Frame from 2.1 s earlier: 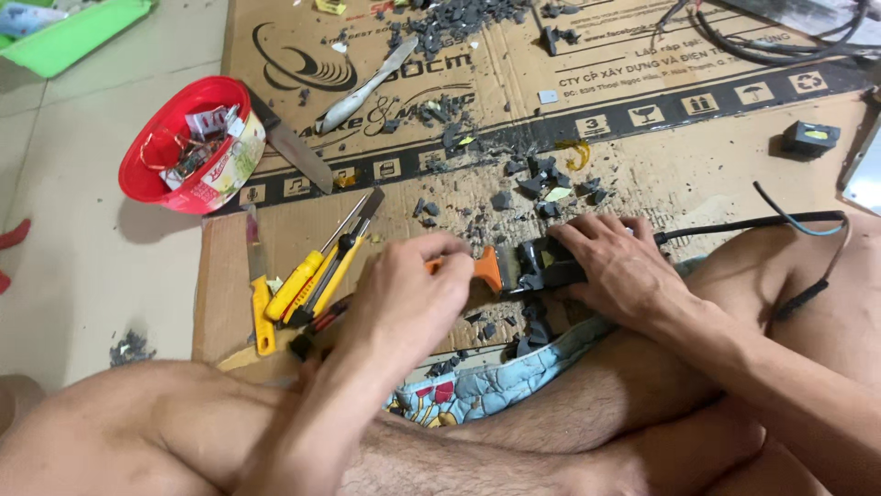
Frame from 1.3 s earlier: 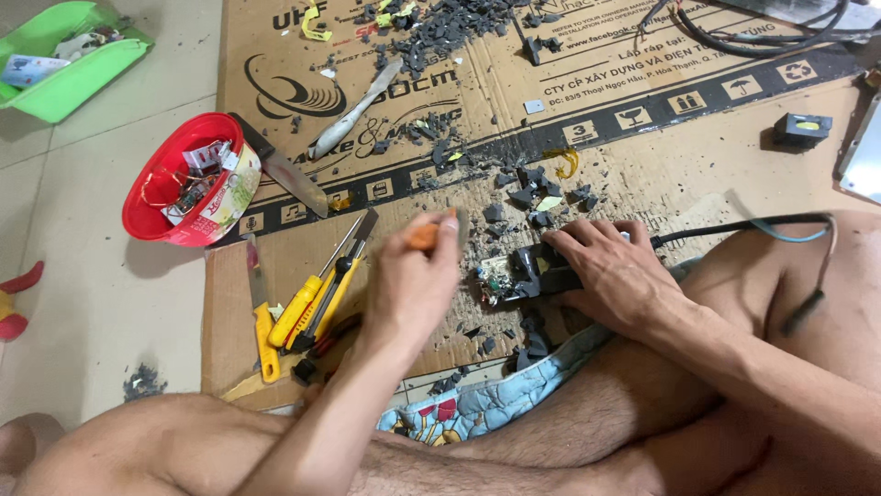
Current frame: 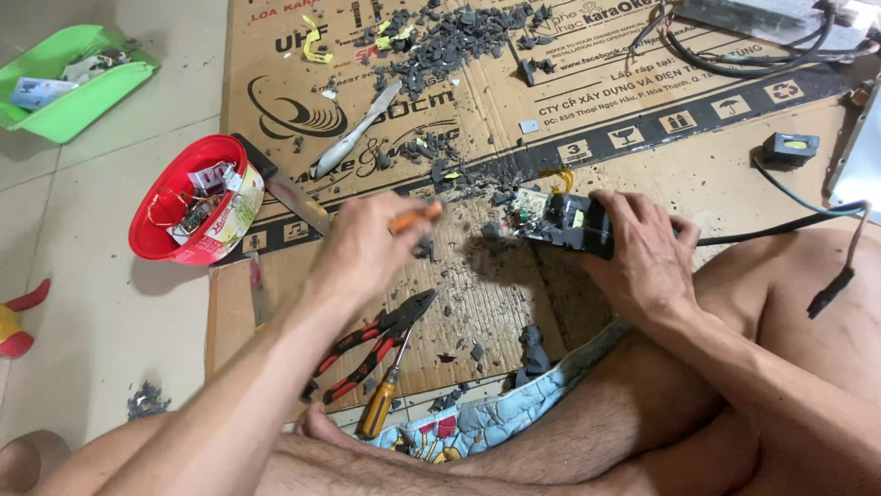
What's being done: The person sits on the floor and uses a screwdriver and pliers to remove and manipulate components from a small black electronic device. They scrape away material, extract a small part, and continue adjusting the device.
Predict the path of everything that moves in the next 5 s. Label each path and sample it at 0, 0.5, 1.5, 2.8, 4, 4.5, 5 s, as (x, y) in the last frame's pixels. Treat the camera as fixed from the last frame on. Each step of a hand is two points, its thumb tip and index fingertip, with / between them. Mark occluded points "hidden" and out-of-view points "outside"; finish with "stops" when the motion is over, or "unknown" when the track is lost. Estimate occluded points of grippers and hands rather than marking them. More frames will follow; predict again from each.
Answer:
orange-handled paintbrush: (420, 216) (448, 186) (500, 150) (444, 188) (289, 371) (305, 270) (371, 353)
black electronic device with cable: (571, 223) (581, 212) (624, 180) (546, 287) stops
red and black pliers: (374, 342) (374, 342) (374, 342) (374, 342) (379, 318) (327, 310) (276, 303)
amber-handled screwdriver: (381, 395) (381, 395) (381, 395) (381, 395) (381, 395) (381, 395) (390, 319)
left hand: (423, 237)/(433, 219) (445, 193)/(450, 176) (509, 166)/(505, 147) (448, 202)/(447, 187) (374, 373)/(357, 330) (307, 273)/(295, 282) (387, 307)/(377, 334)
right hand: (577, 263)/(594, 192) (593, 255)/(610, 187) (604, 214)/(664, 171) (556, 322)/(550, 265) (558, 319)/(547, 256) stops

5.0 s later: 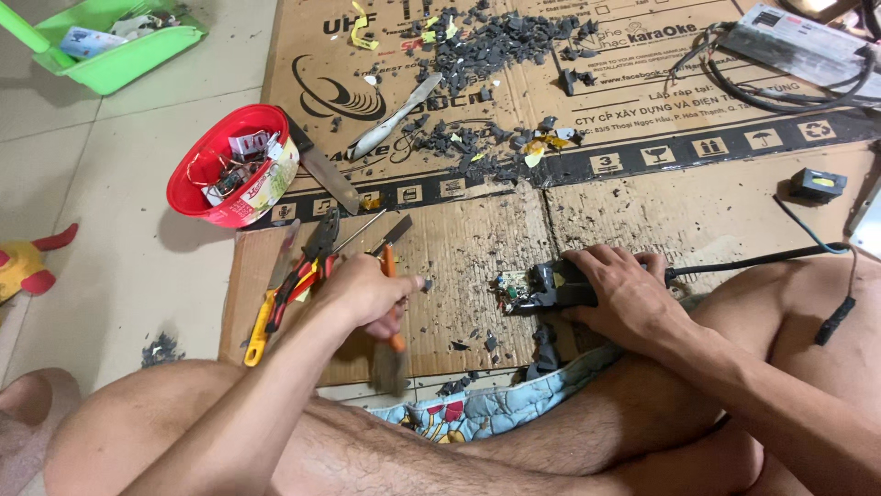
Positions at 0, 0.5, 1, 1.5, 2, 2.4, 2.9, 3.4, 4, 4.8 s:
orange-handled paintbrush: (392, 328) (392, 281) (394, 319) (427, 240) (377, 245) (389, 279) (387, 285) (397, 299) stops
black electronic device with cable: (567, 285) (564, 284) (565, 284) (570, 284) (540, 301) (545, 300) (542, 303) (538, 305) (543, 308) (539, 284)
red and black pliers: (303, 266) (303, 266) (303, 266) (303, 266) (303, 266) (303, 266) (303, 266) (319, 255) (298, 247) (344, 267)
amber-handled screwdriver: (415, 299) (422, 251) (413, 144) stops
yellow-handled screwdriver: (303, 282) (303, 282) (303, 282) (303, 282) (303, 282) (303, 282) (303, 282) (312, 274) (322, 264) (316, 270)
left hand: (414, 285)/(401, 310) (421, 261)/(398, 288) (426, 290)/(414, 315) (435, 203)/(434, 237) (423, 302)/(406, 285) (425, 333)/(413, 331) (409, 326)/(402, 321) (341, 297)/(305, 267) (312, 264)/(303, 273) (441, 334)/(437, 320)
right hand: (571, 319)/(567, 257) (570, 320)/(568, 256) (569, 320)/(567, 258) (569, 319)/(568, 259) (541, 330)/(534, 271) (507, 333)/(499, 300) (509, 335)/(507, 302) (527, 335)/(527, 270) (533, 341)/(532, 279) (531, 305)/(547, 249)

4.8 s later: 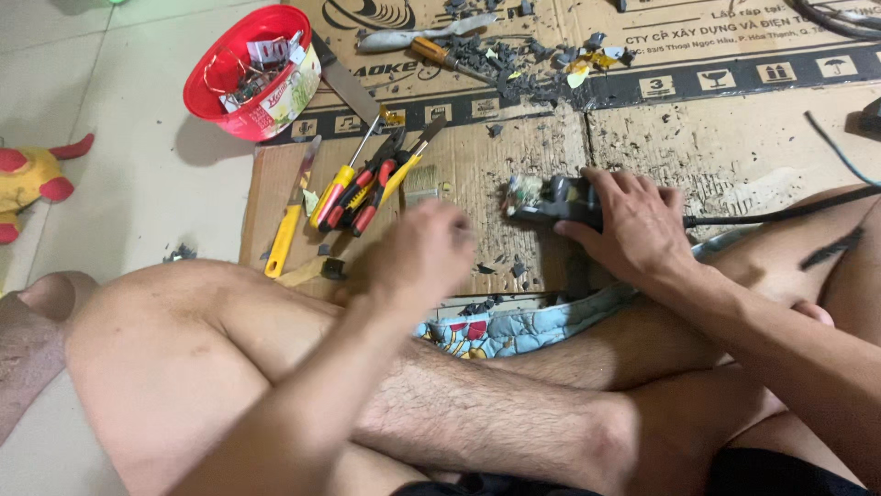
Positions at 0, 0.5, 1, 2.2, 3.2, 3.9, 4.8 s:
black electronic device with cable: (575, 203) (585, 200) (590, 204) (590, 204) (572, 203) (569, 224) (560, 229)
amber-handled screwdriver: (443, 58) (443, 58) (443, 58) (443, 58) hidden (478, 253) (484, 262)
light blue patterned cloth: (523, 327) (580, 303) (556, 322) (542, 318) stops
dark grey potting chunks: (575, 276) (575, 276) hidden (497, 91) hidden hidden hidden
left hand: (470, 245)/(465, 233) (563, 322)/(556, 297) (521, 306)/(501, 274) (483, 87)/(490, 80) (437, 101)/(451, 82) (490, 253)/(492, 251) (478, 270)/(486, 263)
right hand: (563, 228)/(585, 171) (580, 234)/(603, 178) (573, 266)/(595, 254) (520, 42)/(508, 63) (561, 243)/(582, 177) (550, 263)/(570, 202) (532, 261)/(569, 205)

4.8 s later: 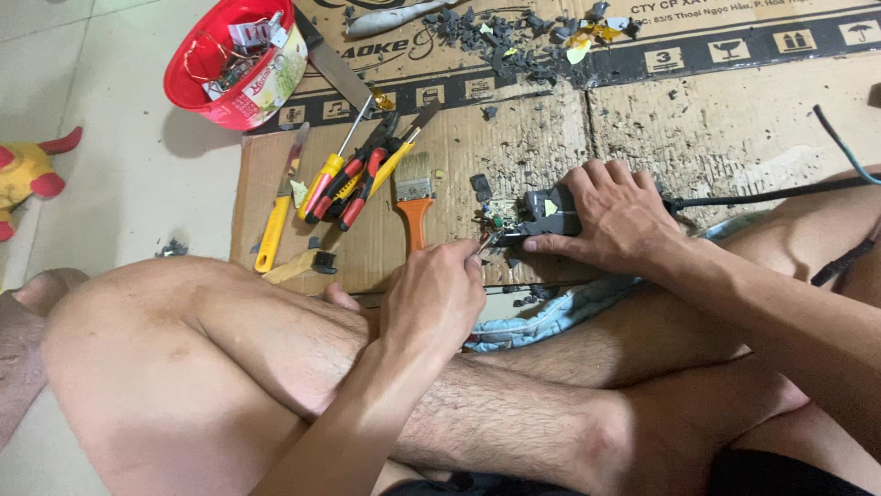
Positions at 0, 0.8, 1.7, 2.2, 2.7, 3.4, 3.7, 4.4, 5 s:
amber-handled screwdriver: (479, 249) (480, 246) (489, 229) (502, 245) (488, 245) (503, 247) (509, 247) (509, 241) (509, 236)
left hand: (471, 260)/(480, 251) (473, 267)/(483, 255) (477, 229)/(486, 230) (516, 277)/(502, 276) (482, 265)/(497, 255) (500, 245)/(512, 258) (486, 287)/(495, 288) (496, 254)/(497, 255) (500, 246)/(508, 245)
right hand: (529, 248)/(569, 187) (529, 251)/(568, 190) (532, 259)/(563, 195) stops

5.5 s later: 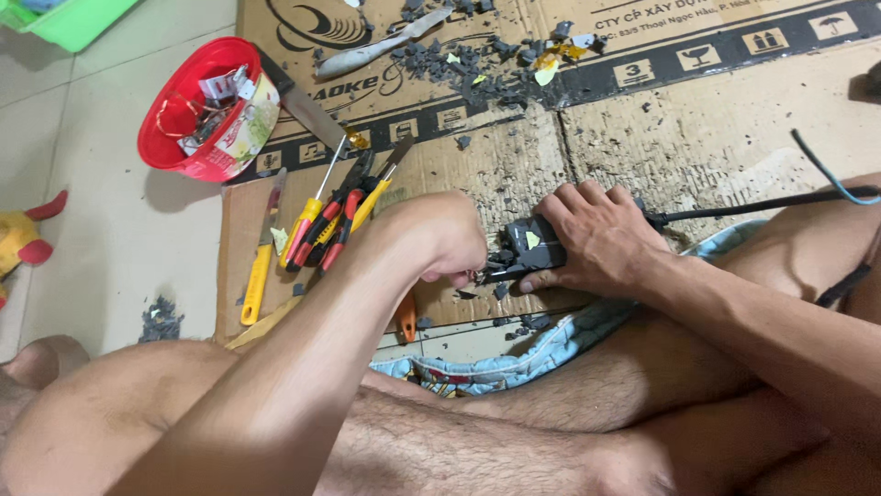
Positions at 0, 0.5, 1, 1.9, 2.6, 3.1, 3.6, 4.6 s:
amber-handled screwdriver: (485, 271) hidden hidden (498, 282) (466, 275) (490, 283) (488, 286) (465, 301)
left hand: (463, 261)/(461, 278) (500, 271)/(502, 274) (484, 295)/(488, 296) (471, 291)/(472, 292) (446, 282)/(467, 282) (485, 294)/(498, 299) (491, 315)/(497, 298) (458, 323)/(470, 307)
right hand: (517, 295)/(543, 216) (524, 292)/(551, 218) (521, 290)/(549, 216) (519, 292)/(545, 214) (520, 291)/(543, 213) (520, 292)/(549, 218) (516, 284)/(548, 215) (489, 225)/(500, 214)

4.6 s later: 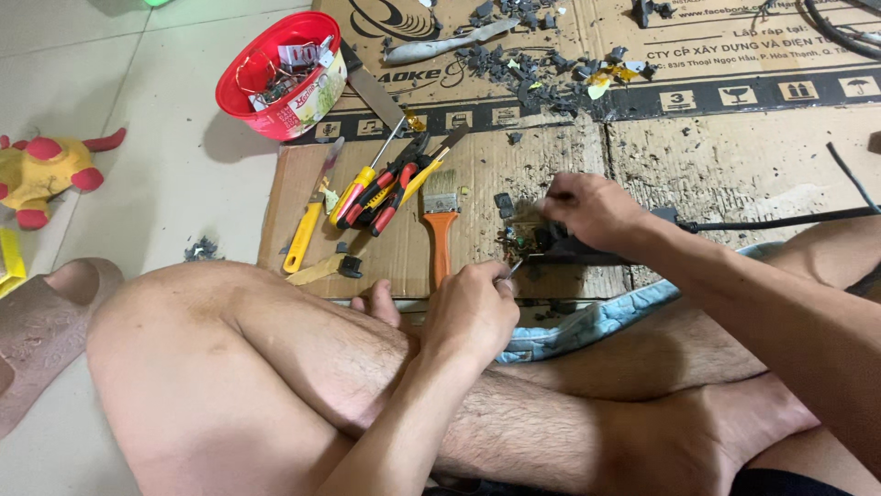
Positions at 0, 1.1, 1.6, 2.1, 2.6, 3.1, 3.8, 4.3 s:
red and black pliers: (387, 187) (387, 187) (387, 187) (387, 187) (387, 187) (387, 187) (387, 187) (399, 168)
amber-handled screwdriver: (509, 271) (509, 273) (516, 254) (522, 260) (521, 258) (516, 255) (523, 258) (470, 276)
left hand: (503, 287)/(511, 279) (510, 287)/(513, 277) (507, 259)/(508, 261) (516, 283)/(523, 284) (514, 286)/(528, 278) (503, 268)/(510, 262) (512, 270)/(521, 266) (425, 212)/(413, 204)
right hand: (535, 212)/(543, 206) (535, 231)/(539, 229) (553, 252)/(584, 204) (555, 267)/(582, 211) (553, 257)/(583, 210) (552, 257)/(582, 211) (553, 258)/(584, 209) (537, 242)/(540, 228)

